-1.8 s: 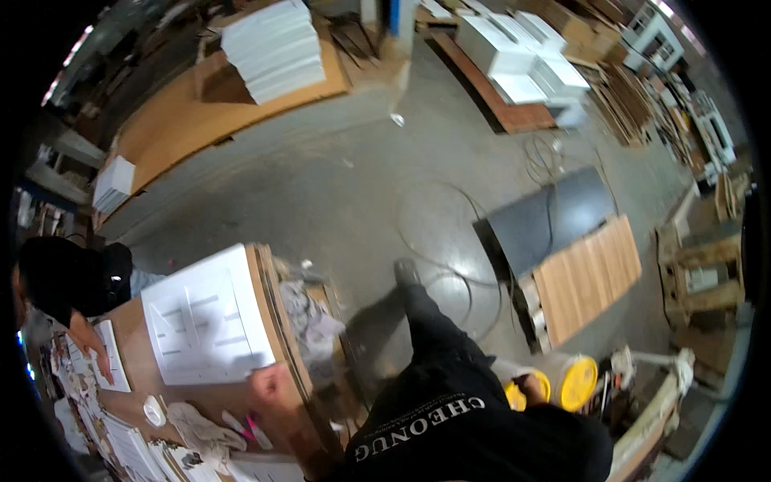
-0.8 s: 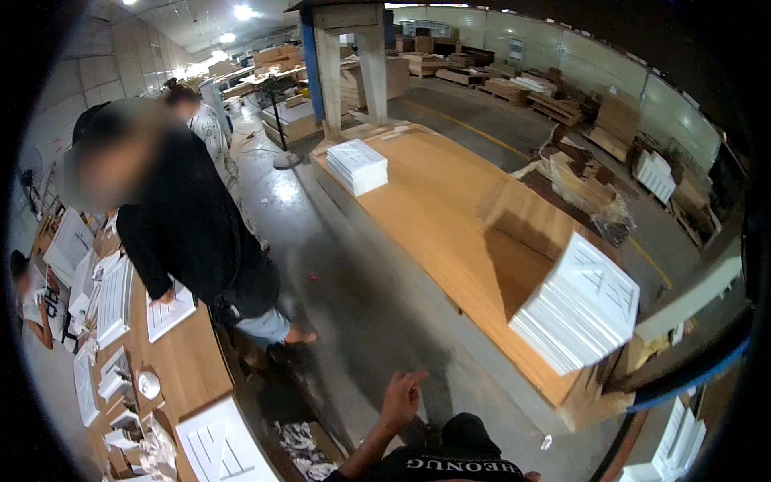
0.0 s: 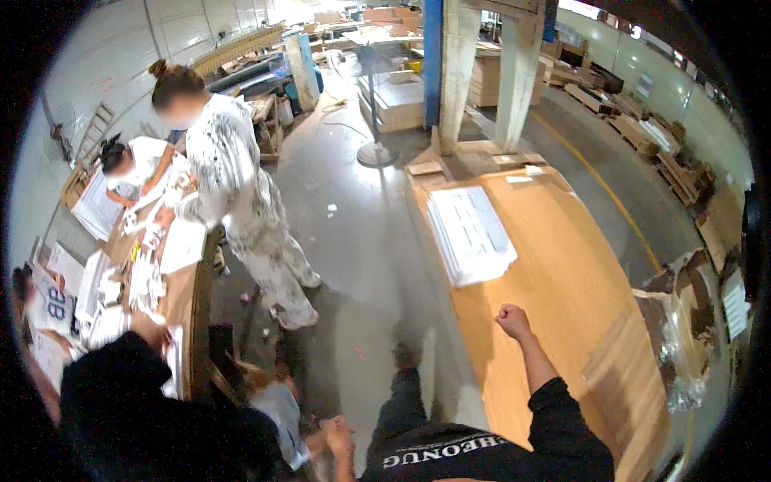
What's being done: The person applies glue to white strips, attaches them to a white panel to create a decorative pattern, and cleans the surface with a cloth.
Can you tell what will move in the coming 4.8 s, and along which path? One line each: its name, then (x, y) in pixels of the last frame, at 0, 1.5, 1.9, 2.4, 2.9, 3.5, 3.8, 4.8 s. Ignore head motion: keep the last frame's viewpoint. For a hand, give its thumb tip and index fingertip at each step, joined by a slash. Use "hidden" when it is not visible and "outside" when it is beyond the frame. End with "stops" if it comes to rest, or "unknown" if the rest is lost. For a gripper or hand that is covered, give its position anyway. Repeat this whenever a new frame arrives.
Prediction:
left hand: (347, 421)/(344, 417) (278, 146)/(276, 150) (272, 128)/(272, 131) (292, 115)/(291, 118) (320, 53)/(319, 54) (326, 54)/(325, 57) (334, 54)/(334, 55) (345, 52)/(345, 54)
right hand: (497, 319)/(504, 320) (367, 156)/(375, 159) (327, 109)/(330, 112) (335, 86)/(339, 90) (356, 86)/(358, 89) (358, 44)/(359, 46) (365, 41)/(366, 43) (372, 40)/(372, 41)

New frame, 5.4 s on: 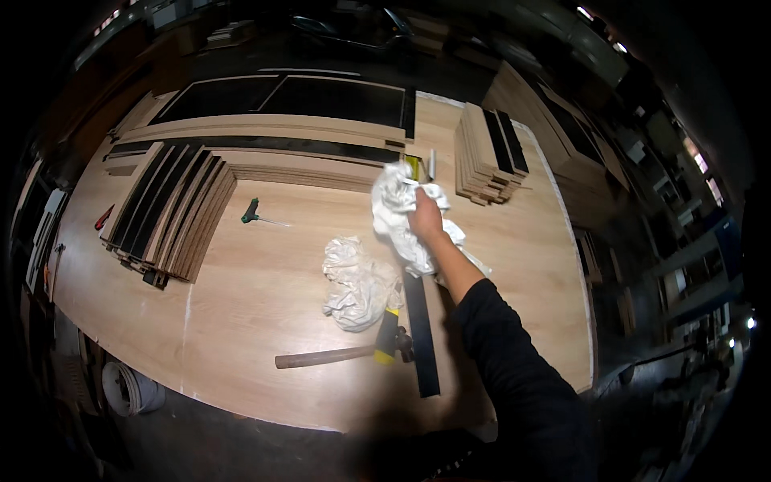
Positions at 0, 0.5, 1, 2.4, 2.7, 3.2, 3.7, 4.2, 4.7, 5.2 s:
large white cloth: (401, 217) (552, 160) (504, 248) (519, 205) (528, 337) (558, 395) (605, 422) (647, 403) (669, 388) (684, 415)
crumpled beige rag: (355, 284) (357, 275) (407, 315) (310, 288) stops
left hand: (385, 466)/(386, 468) (368, 330)/(352, 310) (406, 327)/(405, 304) (411, 390)/(400, 378) (556, 286)/(548, 277) (574, 363)/(568, 365) (615, 405)/(610, 407) (647, 401)/(643, 402) (668, 391)/(666, 393) (680, 407)/(678, 410)
right hand: (408, 211)/(418, 189) (537, 173)/(556, 156) (463, 324)/(454, 296) (592, 202)/(580, 194) (519, 404)/(505, 383) (584, 376)/(573, 366) (599, 439)/(590, 436) (642, 404)/(641, 399) (656, 413)/(652, 417) (675, 426)/(671, 434)

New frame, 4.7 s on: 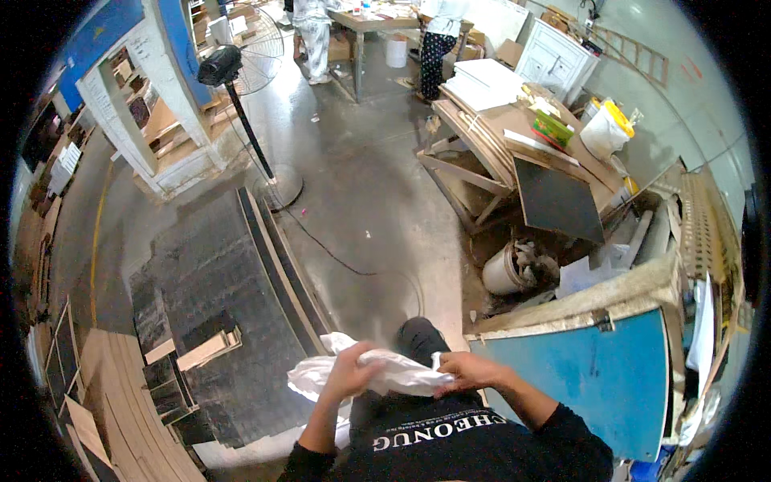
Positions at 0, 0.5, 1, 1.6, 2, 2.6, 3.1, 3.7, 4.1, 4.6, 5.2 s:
large white cloth: (373, 371) (425, 117) (382, 64) (385, 39) (380, 54) (382, 77) (372, 151) (386, 413) outside outside hidden
left hand: (382, 363)/(381, 352) (401, 142)/(405, 149) (379, 72)/(381, 69) (373, 36)/(376, 36) (380, 54)/(387, 57) (381, 81)/(396, 84) (373, 141)/(378, 160) (422, 372)/(435, 410) (520, 462)/(519, 463) outside outside
right hand: (442, 395)/(443, 377) (442, 134)/(458, 135) (390, 80)/(393, 87) (384, 53)/(391, 57) (374, 50)/(383, 55) (391, 86)/(395, 93) (374, 161)/(375, 171) (369, 396)/(362, 405) outside outside outside

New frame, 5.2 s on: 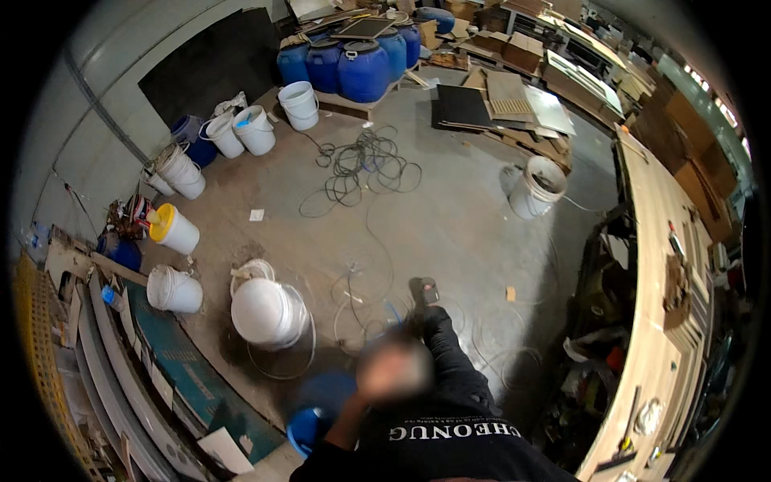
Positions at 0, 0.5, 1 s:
large white cloth: (490, 270) (434, 92) (343, 84)
left hand: (401, 367)/(406, 359) (303, 209)/(301, 208) (254, 111)/(253, 114)
right hand: (510, 372)/(513, 373) (398, 93)/(401, 93) (342, 77)/(346, 74)

